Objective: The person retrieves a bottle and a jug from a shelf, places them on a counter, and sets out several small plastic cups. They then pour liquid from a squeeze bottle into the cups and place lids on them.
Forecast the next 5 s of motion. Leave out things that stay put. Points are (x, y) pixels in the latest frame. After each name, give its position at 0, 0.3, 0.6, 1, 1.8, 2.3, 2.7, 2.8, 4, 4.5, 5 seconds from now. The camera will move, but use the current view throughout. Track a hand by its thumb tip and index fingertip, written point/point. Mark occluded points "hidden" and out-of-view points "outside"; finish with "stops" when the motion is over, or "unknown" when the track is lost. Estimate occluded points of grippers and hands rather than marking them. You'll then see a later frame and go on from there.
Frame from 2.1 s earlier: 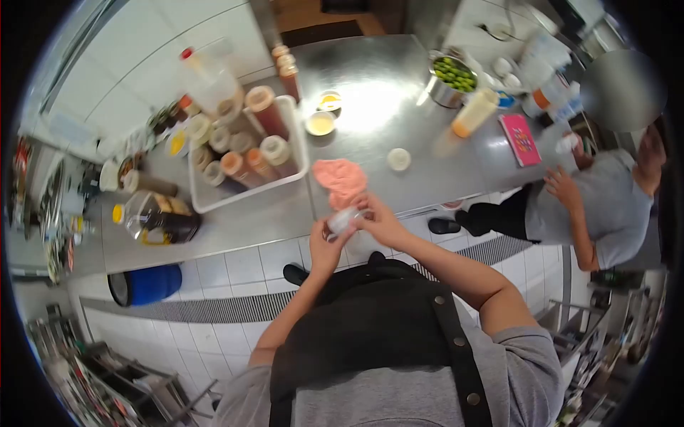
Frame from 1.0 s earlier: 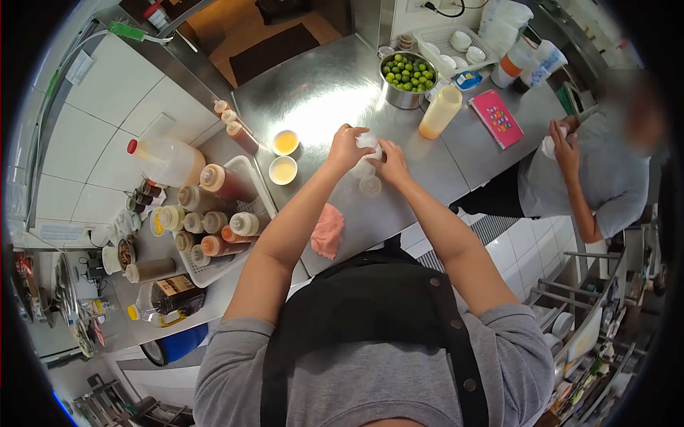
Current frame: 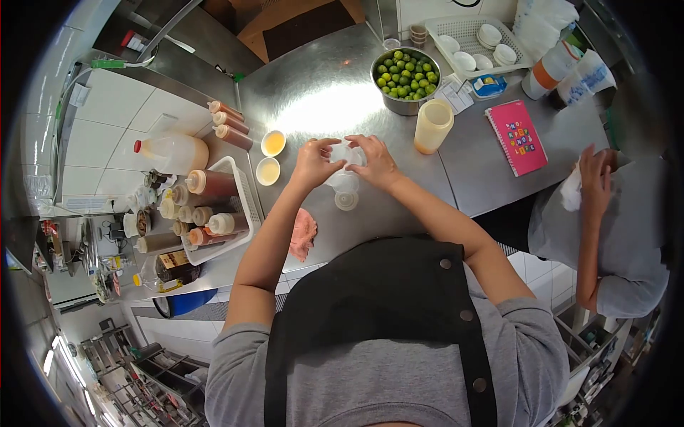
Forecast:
open squeeze bottle of yellow sauce: (433, 127) (433, 127) (433, 127) (418, 141) (419, 148) (436, 147) (436, 147) (436, 146) (441, 148) (430, 145) (427, 144)
small clear plastic cup with lid: hidden (314, 144) (322, 146) (351, 140) (376, 155) (391, 156) (392, 155) (393, 155) (401, 164) stops
left hand: (343, 164)/(340, 142) (323, 153)/(319, 131) (330, 154)/(322, 131) (360, 151)/(350, 123) (380, 169)/(374, 143) (393, 167)/(387, 145) (393, 166)/(387, 145) (394, 166)/(388, 145) (377, 166)/(359, 140) (337, 173)/(324, 159) (338, 172)/(323, 157)
right hand: (349, 169)/(346, 140) (361, 172)/(362, 145) (426, 155)/(458, 139) (408, 139)/(425, 112) (409, 162)/(396, 130) (424, 163)/(405, 133) (426, 162)/(405, 132) (427, 163)/(405, 131) (430, 164)/(429, 123) (418, 162)/(419, 118) (417, 160)/(418, 120)

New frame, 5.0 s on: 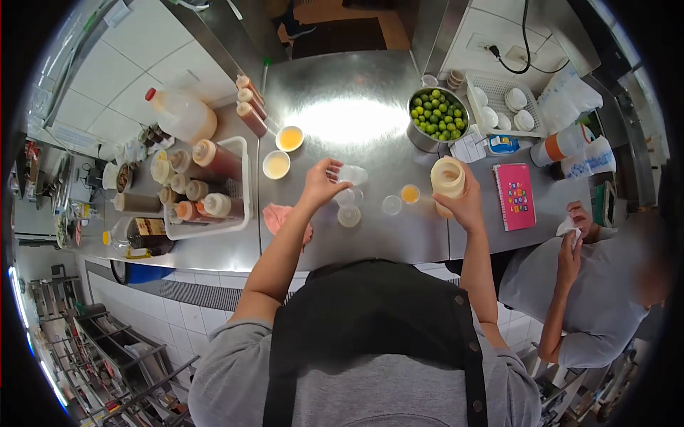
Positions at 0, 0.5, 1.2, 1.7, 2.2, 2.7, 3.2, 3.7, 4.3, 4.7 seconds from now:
open squeeze bottle of yellow sauce: (447, 185) (449, 185) (448, 187) (453, 185) (456, 181) (454, 180) (463, 175) (464, 170) (448, 167) (466, 183)
small clear plastic cup with lid: (347, 174) (347, 174) (348, 176) (349, 176) (350, 174) (355, 170) (413, 176) (413, 173) (412, 171) (417, 169)
left hand: (351, 186)/(340, 167) (351, 185)/(342, 166) (350, 187)/(340, 170) (351, 185)/(340, 170) (351, 183)/(341, 169) (361, 180)/(352, 160) (414, 190)/(415, 164) (416, 185)/(417, 161) (416, 182)/(415, 160) (413, 179)/(415, 160)
right hand: (435, 196)/(446, 161) (437, 198)/(450, 162) (436, 200)/(448, 164) (440, 199)/(453, 163) (442, 196)/(455, 160) (445, 194)/(453, 156) (449, 190)/(442, 150) (448, 183)/(439, 147) (447, 187)/(442, 147) (454, 197)/(463, 161)

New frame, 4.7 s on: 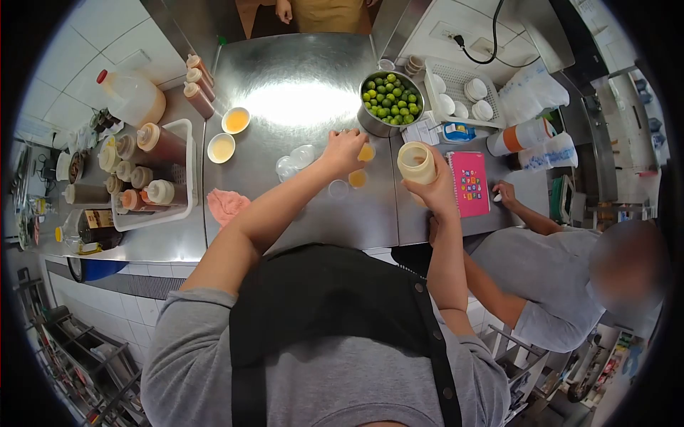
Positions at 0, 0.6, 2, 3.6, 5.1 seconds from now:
small clear plastic cup with lid: hidden (306, 153) (356, 161) (357, 161) (338, 122)
left hand: (361, 164)/(364, 144) (324, 168)/(315, 137) (358, 174)/(361, 148) (360, 175)/(359, 152) (327, 127)/(334, 108)
right hand: (404, 183)/(414, 146) (408, 177)/(423, 142) (392, 173)/(384, 137) unknown

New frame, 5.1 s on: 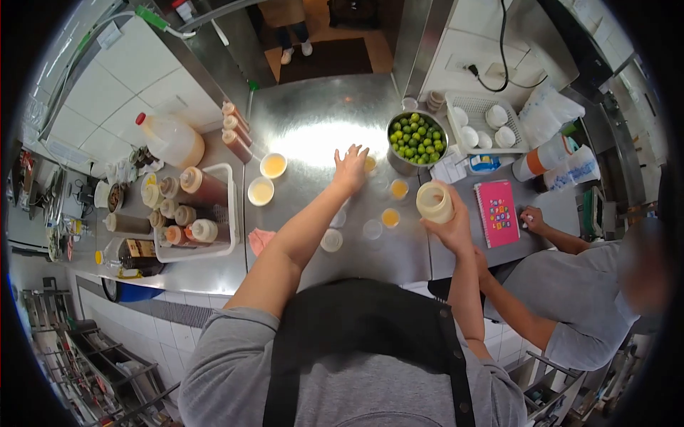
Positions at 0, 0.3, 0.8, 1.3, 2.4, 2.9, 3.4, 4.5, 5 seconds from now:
small clear plastic cup with lid: hidden hidden hidden (331, 195) (383, 207) (384, 207) (387, 205) (327, 169) (326, 173)
left hand: (359, 169)/(365, 151) (340, 175)/(334, 159) (341, 207)/(328, 188) (332, 202)/(326, 186) (390, 221)/(385, 197) (389, 217)/(385, 194) (393, 216)/(388, 194) (332, 179)/(325, 162) (328, 181)/(324, 163)

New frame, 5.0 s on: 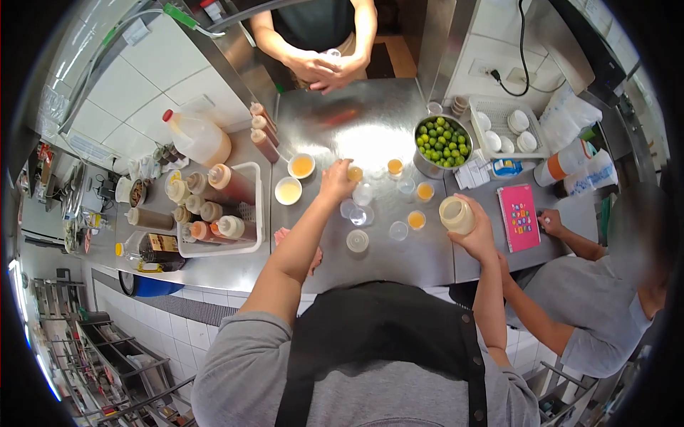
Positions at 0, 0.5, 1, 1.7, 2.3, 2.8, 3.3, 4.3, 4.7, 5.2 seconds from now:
small clear plastic cup with lid: hidden hidden (355, 207) (412, 213) (412, 211) (412, 209) (416, 212) (394, 206) (400, 204) (400, 204)
left hand: (355, 182)/(352, 164) (370, 206)/(355, 185) (357, 216)/(353, 197) (410, 225)/(412, 201) (416, 223)/(416, 199) (416, 221)/(417, 198) (419, 223)/(418, 201) (396, 215)/(393, 196) (399, 214)/(396, 193) (362, 222)/(354, 198)
right hand: (452, 235)/(457, 198) (447, 232)/(451, 196) (449, 234)/(452, 198) (447, 228)/(440, 193) (446, 218)/(436, 187) (447, 219)/(437, 186) (449, 221)/(439, 188) (452, 230)/(458, 194) stops

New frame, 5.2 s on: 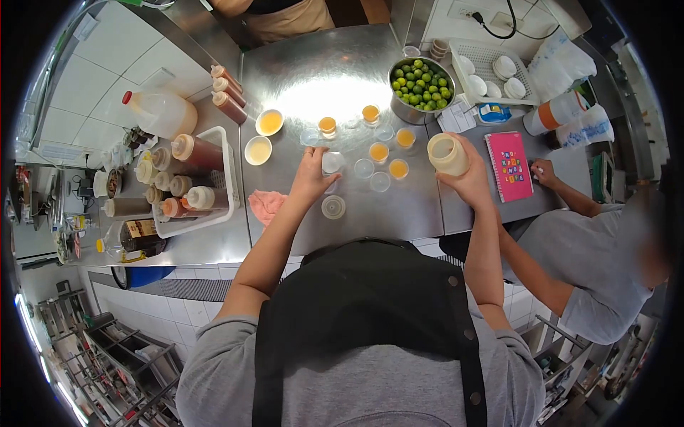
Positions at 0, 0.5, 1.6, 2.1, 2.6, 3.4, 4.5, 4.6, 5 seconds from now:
open squeeze bottle of yellow sauce: (448, 156) (469, 156) (449, 160) (460, 164) (457, 158) (454, 152) (428, 149) (427, 151) (439, 158)
small clear plastic cup with lid: (331, 162) (321, 168) (320, 168) (401, 159) (399, 157) (396, 153) (391, 151) (388, 151) (356, 143)
left hand: (338, 175)/(327, 149) (327, 179)/(320, 153) (335, 172)/(333, 145) (401, 175)/(403, 124) (405, 176)/(403, 121) (404, 170)/(398, 116) (397, 167)/(387, 114) (394, 166)/(383, 115) (364, 153)/(352, 114)
right hand: (441, 175)/(446, 135) (459, 175)/(469, 137) (446, 183)/(449, 139) (443, 174)/(438, 133) (439, 173)/(429, 132) (438, 165)/(422, 125) (425, 171)/(419, 124) (423, 173)/(419, 127) (432, 179)/(435, 136)

